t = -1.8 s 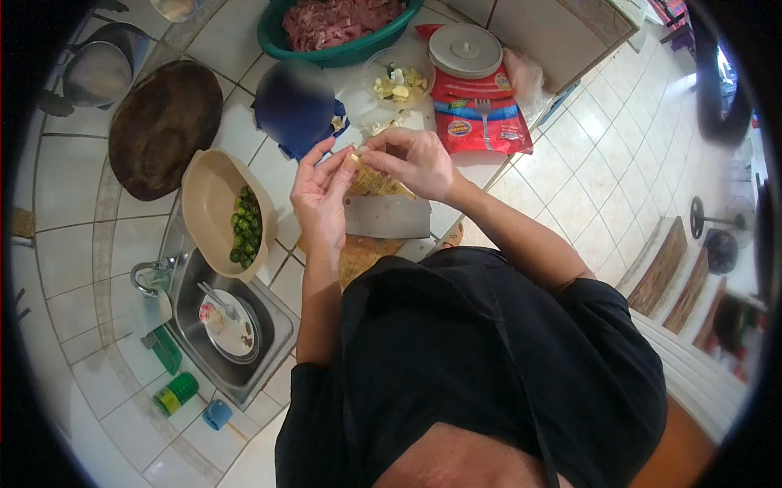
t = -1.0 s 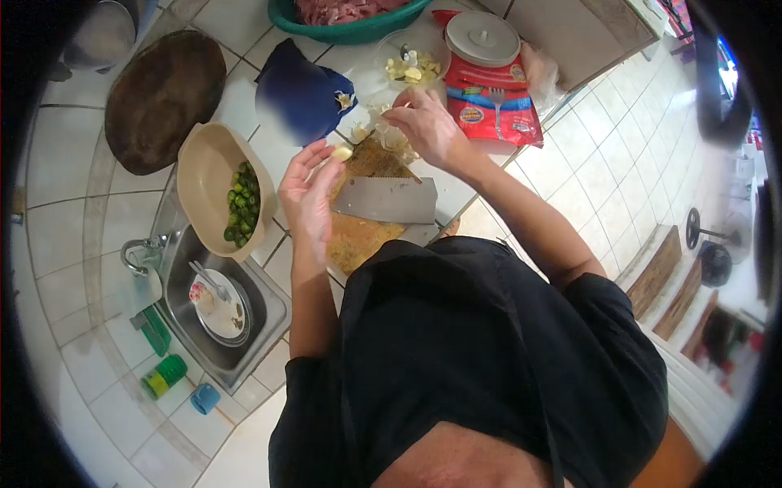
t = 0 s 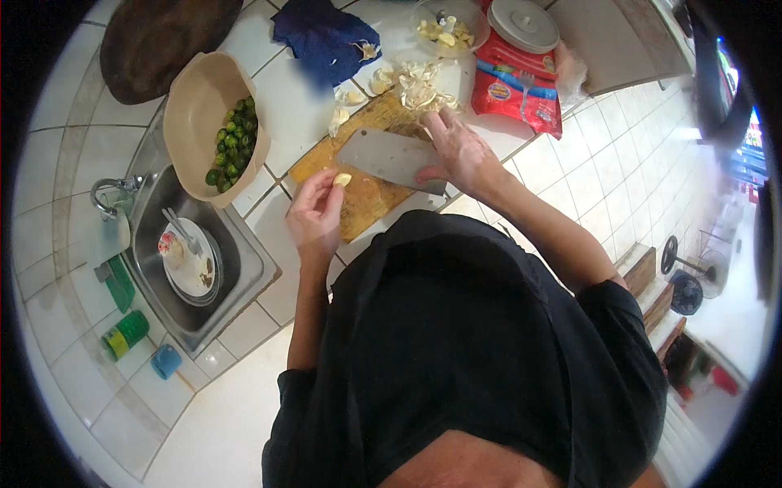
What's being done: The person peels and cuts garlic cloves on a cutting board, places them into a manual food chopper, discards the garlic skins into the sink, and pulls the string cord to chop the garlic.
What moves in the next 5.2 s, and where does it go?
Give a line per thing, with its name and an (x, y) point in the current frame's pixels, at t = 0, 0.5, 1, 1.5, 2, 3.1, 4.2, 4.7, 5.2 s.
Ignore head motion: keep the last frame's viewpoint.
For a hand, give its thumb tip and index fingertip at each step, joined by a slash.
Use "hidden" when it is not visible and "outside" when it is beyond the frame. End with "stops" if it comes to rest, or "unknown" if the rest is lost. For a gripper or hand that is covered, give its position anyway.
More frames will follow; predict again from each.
steel cleaver: (389, 157) (388, 141) (386, 140) (375, 142) (438, 119) (394, 150) (403, 155) stops
garlic clove: (342, 179) (377, 150) (377, 150) (375, 152) hidden hidden hidden hidden hidden
garlic clove: (340, 116) (340, 116) (340, 116) (340, 116) (340, 116) (340, 116) (342, 76) (346, 79) (341, 92)
scrap of garlic skin: (367, 50) (367, 50) (367, 50) (367, 50) (367, 50) hidden hidden (398, 22) (427, 1)
left hand: (337, 184)/(333, 172) (375, 157)/(366, 153) (374, 156)/(367, 152) (372, 158)/(365, 154) (391, 147)/(388, 135) (415, 23)/(409, 15) (337, 78)/(342, 65) (338, 79)/(342, 65) (333, 92)/(335, 79)
right hand: (417, 168)/(427, 126) (421, 171)/(412, 129) (414, 169)/(400, 123) (406, 165)/(391, 122) (464, 134)/(464, 92) (430, 141)/(425, 116) (379, 37)/(377, 28) (407, 19)/(403, 15) (436, 4)/outside

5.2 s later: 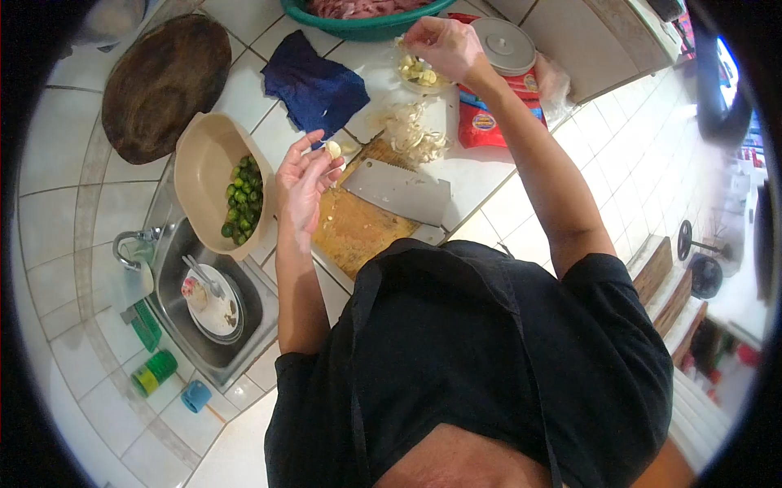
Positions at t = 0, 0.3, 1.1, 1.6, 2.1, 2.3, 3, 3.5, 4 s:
garlic clove: (332, 149) (330, 145) (383, 143) (392, 153) (385, 163) (385, 165) (383, 162) (378, 158) (376, 160)
left hand: (324, 153)/(325, 138) (323, 152)/(323, 138) (350, 159)/(351, 150) (390, 173)/(385, 151) (381, 171)/(378, 154) (379, 171)/(381, 155) (378, 169)/(380, 152) (374, 166)/(371, 149) (372, 167)/(368, 148)
right hand: (408, 47)/(411, 39) (371, 102)/(367, 93) (389, 148)/(379, 138) (404, 162)/(398, 152) (401, 162)/(399, 151) (402, 157)/(394, 164) (396, 157)/(389, 162) (399, 153)/(389, 158) (397, 168)/(392, 159)

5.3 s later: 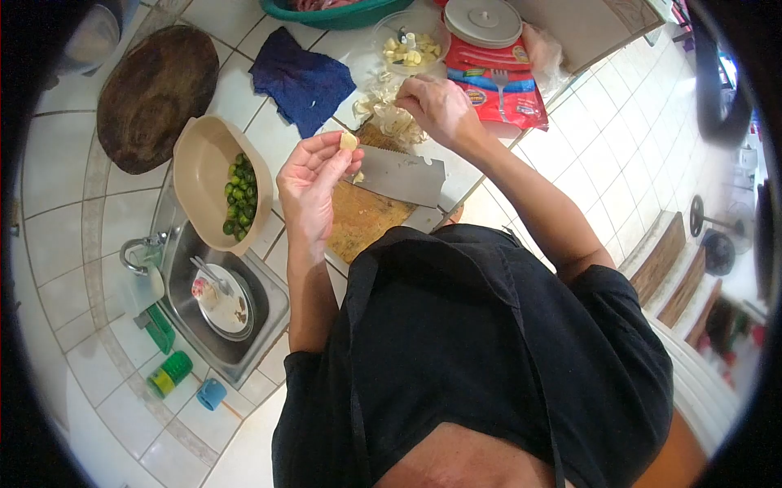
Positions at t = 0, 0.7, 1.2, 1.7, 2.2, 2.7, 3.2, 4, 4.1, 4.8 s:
left hand: (342, 149)/(341, 130) (345, 151)/(337, 130) (344, 150)/(342, 135) (347, 149)/(345, 139) (342, 149)/(346, 137) (347, 148)/(346, 132) (340, 148)/(338, 141) (343, 152)/(345, 142) (346, 153)/(348, 143) (360, 163)/(353, 138)
right hand: (400, 101)/(399, 93) (367, 142)/(356, 129) (372, 141)/(354, 129) (371, 139)/(353, 129) (373, 141)/(358, 130) (376, 139)/(375, 126) (371, 152)/(367, 142) stops

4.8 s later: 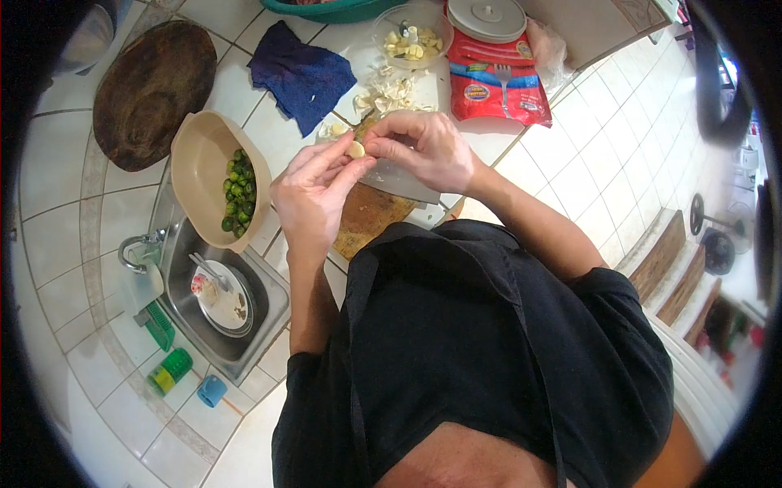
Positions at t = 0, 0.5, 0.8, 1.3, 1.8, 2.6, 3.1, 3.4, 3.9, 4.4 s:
steel cleaver: (396, 181) (396, 181) (396, 181) (396, 181) (377, 170) (384, 175) (392, 180) stops
garlic clove: (356, 150) (359, 148) (343, 142) (320, 137) (340, 200) (372, 209) stops
small garlic clove: (359, 173) (359, 173) (359, 173) (359, 173) (359, 173) (353, 172) (355, 163) (360, 153) (366, 147) (364, 142)
left hand: (360, 159)/(354, 133) (357, 156)/(357, 140) (333, 150)/(341, 134) (314, 148)/(327, 130) (336, 195)/(329, 187) (354, 176)/(348, 167) (356, 168)/(350, 154) (358, 161)/(346, 147) (363, 154)/(336, 135) (355, 153)/(349, 134)
right hand: (374, 145)/(371, 140) (375, 145)/(371, 142) (378, 151)/(377, 149) (409, 104)/(398, 93) (412, 184)/(417, 145) (410, 171)/(412, 159) (367, 169)/(364, 154) (373, 155)/(372, 152) (371, 151)/(375, 142) (375, 143)/(375, 135)

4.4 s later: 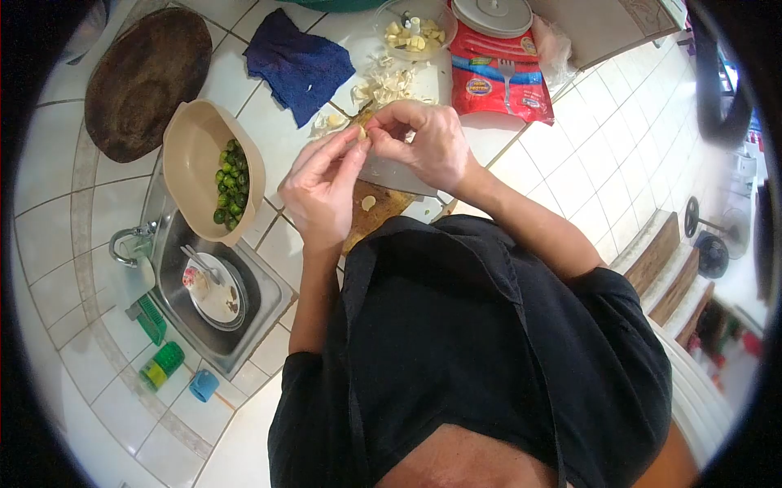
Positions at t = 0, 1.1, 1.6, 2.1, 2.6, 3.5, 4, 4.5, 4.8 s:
steel cleaver: (391, 174) (391, 174) (391, 174) (391, 174) (391, 174) (391, 174) (372, 192) (362, 198) (358, 192)
small garlic clove: (363, 134) hidden hidden hidden (348, 140) (347, 206) stops
left hand: (353, 146)/(347, 126) (355, 149)/(354, 129) (358, 151)/(357, 130) (352, 145)/(349, 127) (336, 141)/(328, 125) (345, 210)/(341, 206) (368, 213)/(351, 203) (364, 211)/(346, 200) (362, 208)/(341, 197)
right hand: (374, 135)/(374, 127) (370, 133)/(367, 126) (369, 134)/(367, 128) (371, 133)/(369, 125) (382, 115)/(382, 113) (413, 173)/(413, 141) (402, 209)/(416, 201) (399, 221)/(376, 192) (394, 215)/(363, 186)

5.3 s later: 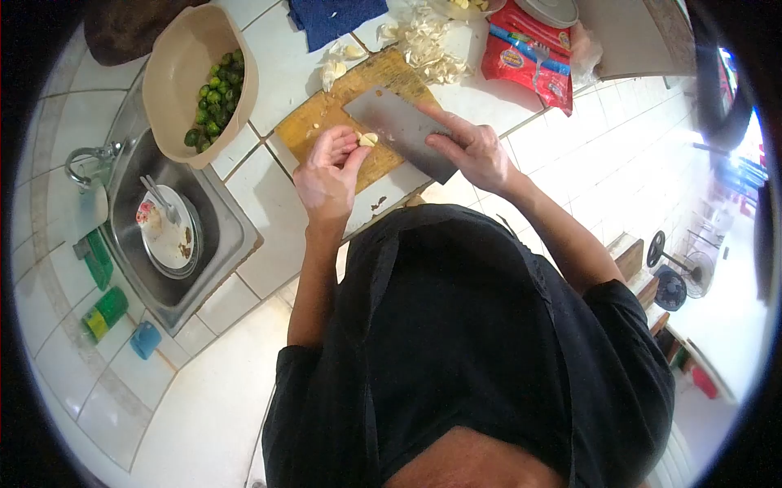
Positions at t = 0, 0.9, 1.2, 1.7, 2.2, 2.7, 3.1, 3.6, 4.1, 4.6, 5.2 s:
steel cleaver: (401, 131) outside outside (387, 125) (397, 134) stops
garlic clove: (353, 51) (353, 51) (353, 51) (354, 50) (378, 38) (427, 34) (461, 33) (468, 35) (455, 29) stops
left hand: (365, 148)/(348, 130) (310, 39)/(289, 17) (299, 46)/(289, 33) (354, 52)/(355, 39) (374, 32)/(375, 31) (396, 30)/(391, 16) (436, 41)/(451, 9) (448, 50)/(450, 36) (455, 29)/(459, 18) (446, 36)/(449, 25) (455, 30)/(453, 19)
right hand: (432, 142)/(423, 104) (503, 10)/outside (503, 15)/outside (429, 124)/(420, 93) (410, 48)/(414, 25) (429, 40)/(430, 26) (478, 34)/(479, 31) (487, 37)/(485, 36) (477, 38)/(474, 36) (471, 30)/(466, 31) (477, 27)/(476, 23)

